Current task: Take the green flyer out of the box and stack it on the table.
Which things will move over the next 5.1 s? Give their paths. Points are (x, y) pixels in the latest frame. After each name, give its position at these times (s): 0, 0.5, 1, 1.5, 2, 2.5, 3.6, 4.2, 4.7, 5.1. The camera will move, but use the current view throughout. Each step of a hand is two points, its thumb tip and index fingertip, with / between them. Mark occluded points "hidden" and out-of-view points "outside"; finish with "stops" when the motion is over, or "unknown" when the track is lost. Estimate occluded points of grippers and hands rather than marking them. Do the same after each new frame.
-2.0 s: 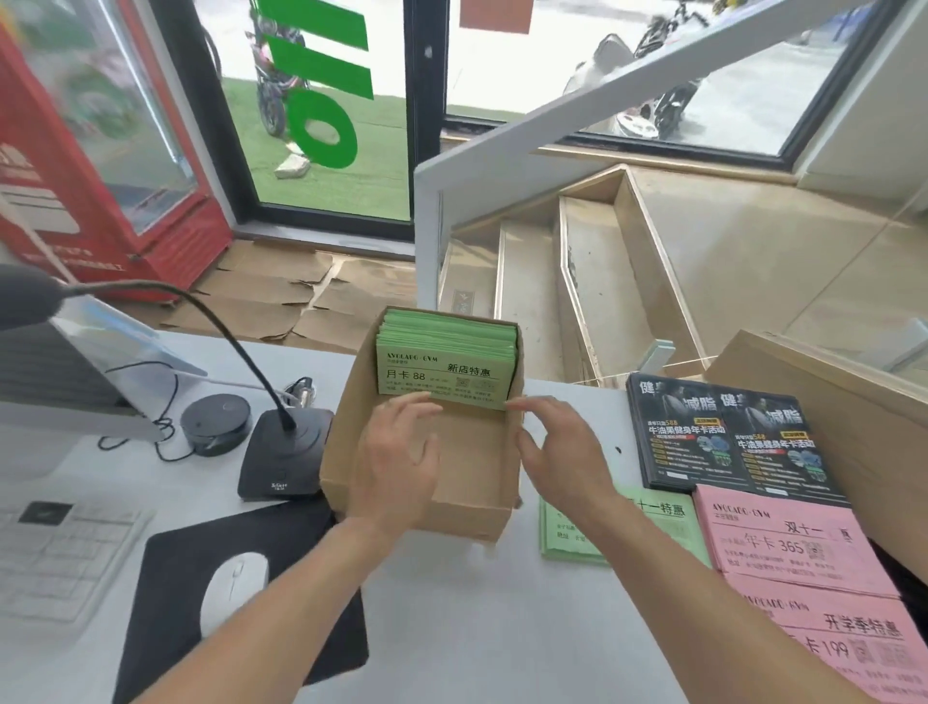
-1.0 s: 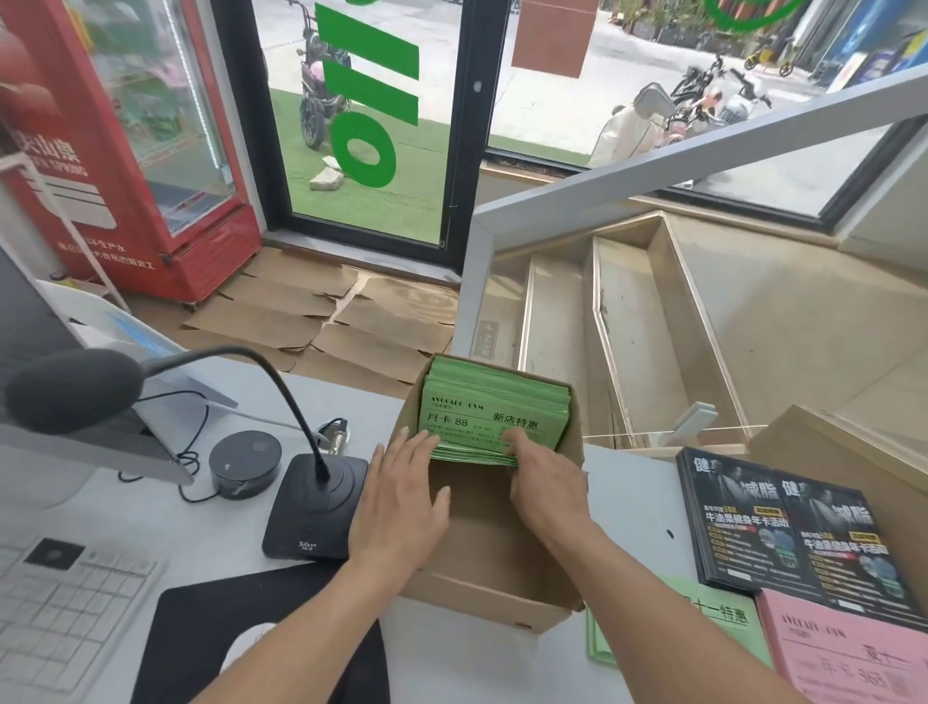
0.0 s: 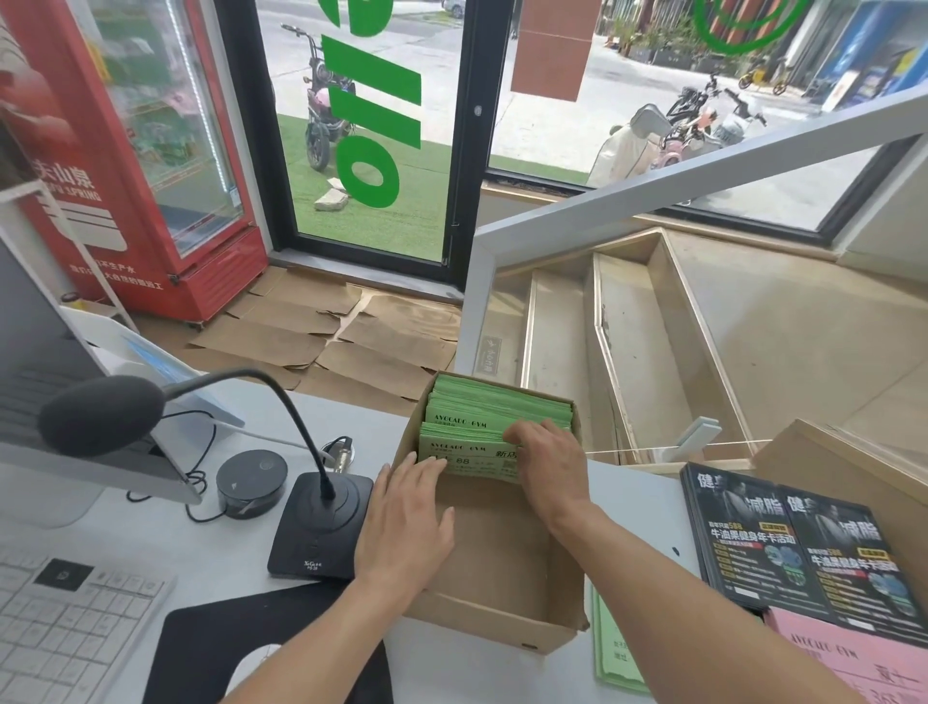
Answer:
bundle of green 88 flyers: (480, 453) (475, 463) (530, 525) outside outside (661, 644) (693, 646) (683, 643) stops
bundle of green 88 flyers: hidden (491, 441) (491, 441) (491, 441) (491, 441) (491, 441) (491, 441) (491, 441) (486, 447) (484, 465)
left hand: (451, 498)/(440, 446) (450, 497)/(438, 444) (492, 538)/(501, 518) outside outside/(643, 629) (625, 637)/(583, 563) (649, 703)/(665, 639) (449, 510)/(448, 458) (459, 507)/(450, 461) (448, 500)/(439, 440)
right hand: (533, 464)/(509, 443) (508, 475)/(492, 444) (575, 527)/(557, 498) outside outside/(802, 690) (744, 660)/(732, 606) (693, 674)/(689, 641) (519, 476)/(515, 426) (540, 476)/(518, 438) (528, 472)/(507, 446)

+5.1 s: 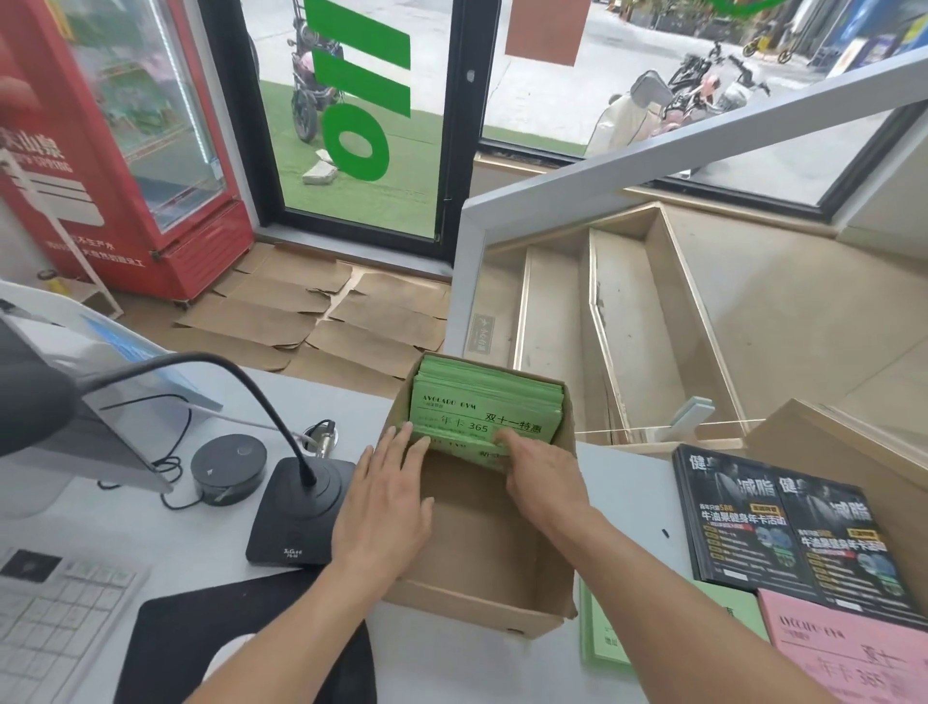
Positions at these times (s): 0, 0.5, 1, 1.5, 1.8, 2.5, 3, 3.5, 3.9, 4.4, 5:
bundle of green 88 flyers: (471, 449) (559, 565) outside (701, 660) (661, 620) (667, 618) (678, 624) stops
bundle of green 365 flyers: (484, 418) (484, 418) (484, 418) (484, 418) (484, 418) (484, 418) (484, 418) (484, 418) (484, 418) (484, 418) (472, 444)
left hand: (432, 487)/(423, 425) (507, 578)/(533, 537) outside (646, 635)/(652, 600) (633, 592)/(599, 538) (660, 594)/(603, 548) (670, 653)/(653, 600) (524, 538)/(517, 489) (453, 473)/(444, 420) (450, 486)/(439, 434) (440, 487)/(438, 438)
right hand: (517, 457)/(495, 430) (654, 550)/(626, 533) outside (789, 665)/(784, 620) (740, 612)/(728, 573) (695, 668)/(699, 634) (694, 663)/(694, 647) (546, 525)/(548, 485) (504, 450)/(501, 399) (512, 456)/(496, 412) (531, 467)/(502, 425)

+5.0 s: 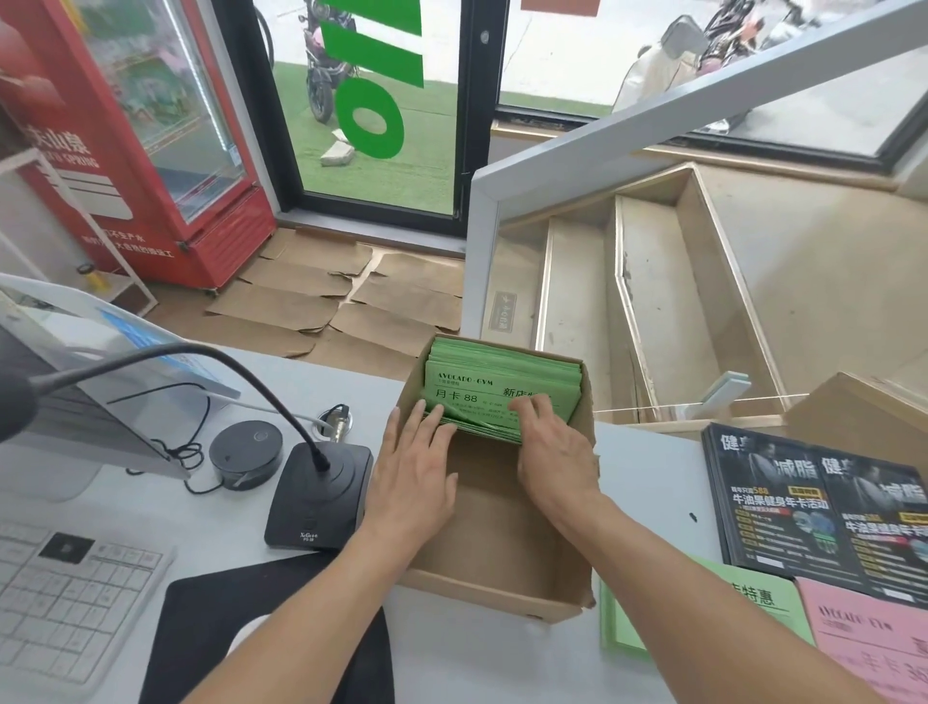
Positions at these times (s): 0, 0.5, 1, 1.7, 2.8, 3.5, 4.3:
bundle of green 365 flyers: (486, 427) (573, 490) outside outside outside (677, 699) (677, 699)
bundle of green 88 flyers: (500, 395) (500, 395) (500, 395) (500, 395) (500, 395) (500, 395) (464, 423)
left hand: (454, 471)/(450, 421) (525, 501)/(524, 491) outside outside outside/(604, 652) (440, 479)/(422, 414) (436, 456)/(386, 385)
right hand: (548, 450)/(516, 408) (665, 512)/(642, 493) outside outside outside (519, 432)/(513, 368) (511, 416)/(491, 407)

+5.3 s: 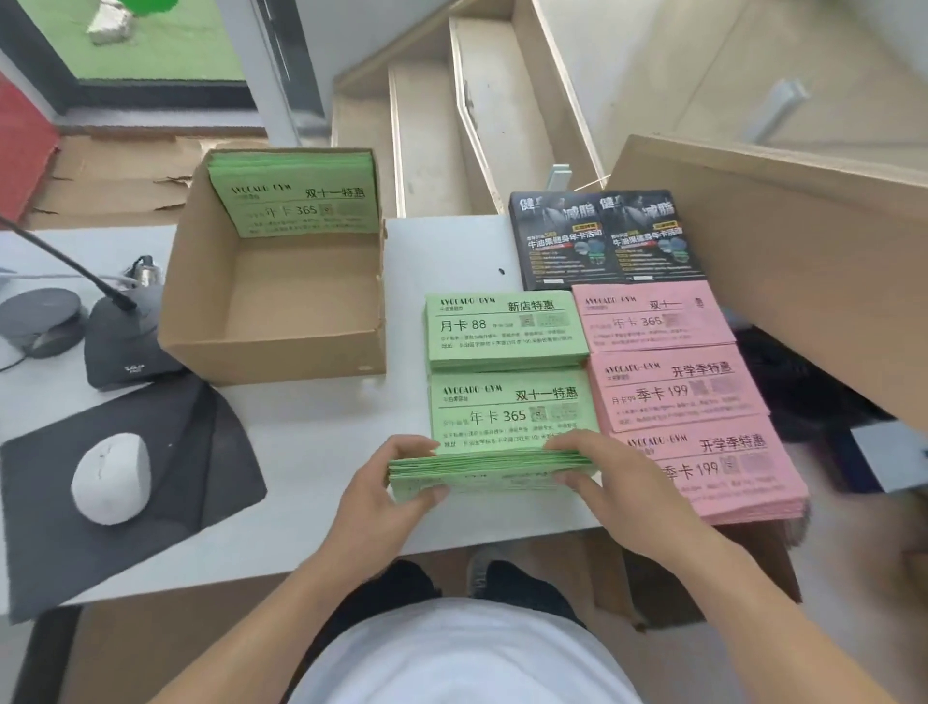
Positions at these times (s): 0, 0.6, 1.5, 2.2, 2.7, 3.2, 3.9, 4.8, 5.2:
bundle of green 88 flyers: (490, 469) (497, 413) (513, 407) (499, 392) (499, 392) (499, 392) (499, 392) hidden hidden
bundle of green 365 flyers: (296, 203) (296, 203) (296, 203) (296, 203) (291, 233) (319, 287) (483, 418) (503, 403) (507, 404)
left hand: (442, 490)/(434, 456) (457, 406)/(413, 363) (465, 399)/(440, 355) (258, 286)/(238, 232) (260, 280)/(223, 219) (283, 287)/(242, 217) (443, 436)/(427, 396) (470, 397)/(446, 378) (489, 399)/(432, 368)
right hand: (558, 471)/(546, 443) (557, 393)/(545, 358) (510, 418)/(510, 384) (313, 207)/(284, 148) (325, 226)/(296, 205) (351, 249)/(325, 237) (548, 414)/(532, 373) (577, 383)/(599, 327) (582, 393)/(606, 339)

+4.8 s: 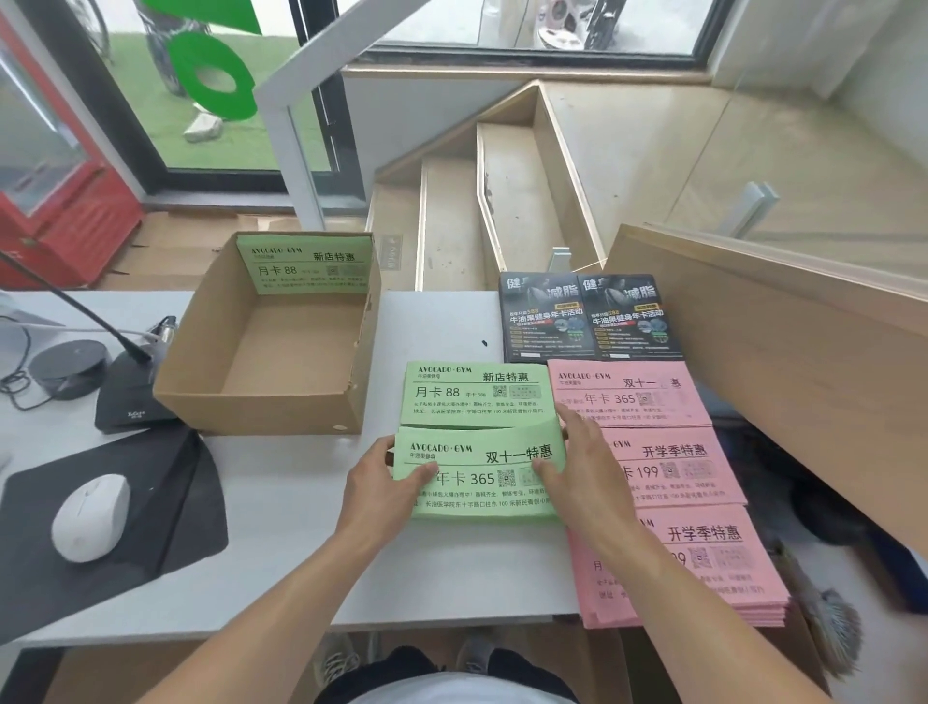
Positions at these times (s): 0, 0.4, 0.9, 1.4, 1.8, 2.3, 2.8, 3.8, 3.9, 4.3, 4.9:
bundle of green 365 flyers: (478, 472) (485, 473) (487, 475) (492, 485) stops
bundle of green 88 flyers: (306, 266) (306, 266) (306, 266) (306, 266) (306, 266) (306, 266) (283, 276) (477, 444) (479, 418) (474, 393) (472, 396)
left hand: (431, 462)/(412, 442) (446, 465)/(399, 431) (447, 461)/(405, 426) (372, 408)/(360, 366) (238, 342)/(224, 293) (245, 341)/(226, 293) (240, 338)/(199, 278) (413, 450)/(428, 429) (412, 422)/(420, 400) (409, 383)/(395, 336) (427, 403)/(411, 362)
right hand: (537, 455)/(562, 401) (542, 466)/(569, 413) (540, 467)/(553, 428) (435, 418)/(433, 389) (280, 278)/(277, 236) (323, 284)/(298, 235) (323, 275)/(308, 267) (539, 447)/(527, 435) (544, 418)/(535, 397) (527, 379)/(533, 327) (518, 385)/(520, 357)

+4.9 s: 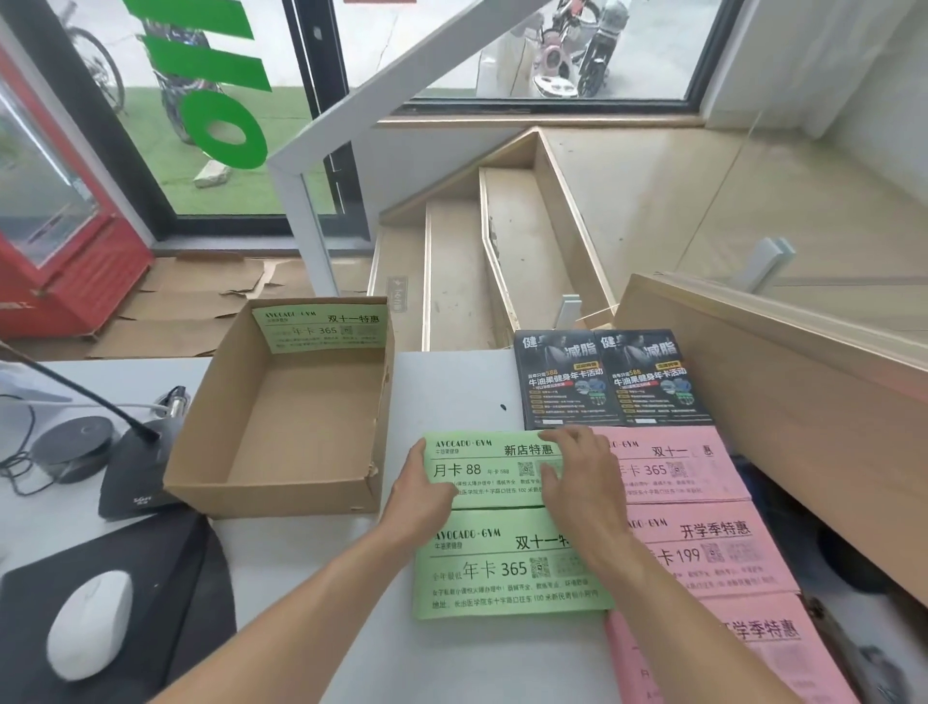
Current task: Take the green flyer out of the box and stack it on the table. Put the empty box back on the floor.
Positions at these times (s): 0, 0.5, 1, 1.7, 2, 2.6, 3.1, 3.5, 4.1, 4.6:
bundle of green 88 flyers: (493, 467) (474, 480) (474, 480) (474, 480) (474, 480) (474, 480) hidden hidden hidden hidden
bundle of green 365 flyers: (320, 327) (320, 327) (320, 327) (303, 337) (277, 329) (501, 513) (500, 461) (493, 471) (509, 473) (509, 473)
left hand: (449, 484)/(430, 436) (412, 453)/(405, 399) (260, 405)/(219, 343) (272, 407)/(223, 345) (250, 380)/(131, 315) (424, 522)/(441, 510) (419, 467)/(425, 403) (450, 485)/(439, 438) (400, 481)/(403, 458) (193, 537)/(137, 500)
right hand: (544, 460)/(545, 430) (492, 450)/(496, 423) (314, 348)/(310, 309) (343, 334)/(331, 327) (338, 325)/(311, 316) (574, 509)/(568, 501) (547, 434)/(550, 413) (538, 449)/(534, 432) (428, 442)/(438, 425) (380, 464)/(381, 449)

